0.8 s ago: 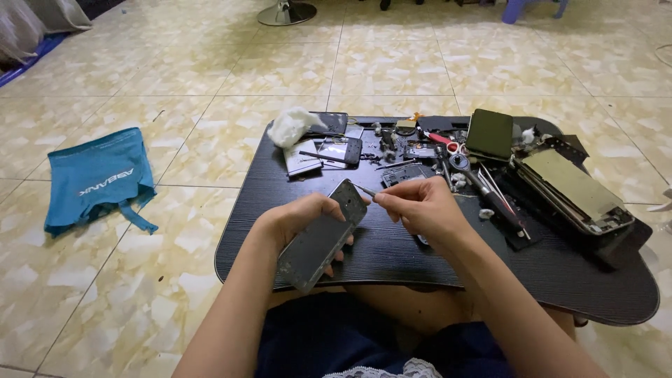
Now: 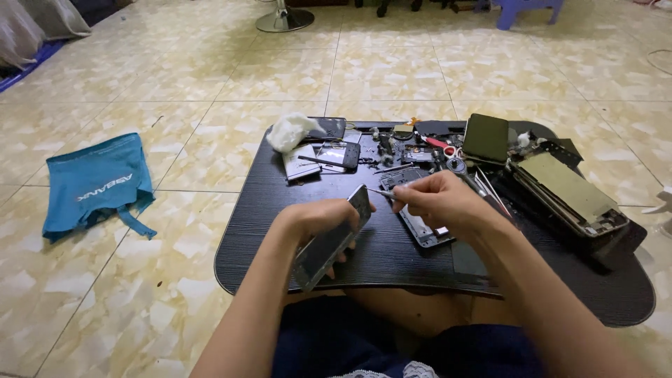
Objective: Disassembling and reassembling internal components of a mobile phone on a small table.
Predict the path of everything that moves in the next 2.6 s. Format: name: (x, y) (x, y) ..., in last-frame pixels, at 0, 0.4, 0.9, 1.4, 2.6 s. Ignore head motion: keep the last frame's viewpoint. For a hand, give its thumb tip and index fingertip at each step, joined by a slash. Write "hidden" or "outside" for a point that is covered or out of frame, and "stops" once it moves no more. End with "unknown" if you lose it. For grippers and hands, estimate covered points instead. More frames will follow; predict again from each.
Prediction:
left hand: (358, 225)/(349, 217) (359, 229)/(353, 219) (356, 232)/(353, 221) (356, 236)/(355, 225) (359, 239)/(360, 229)

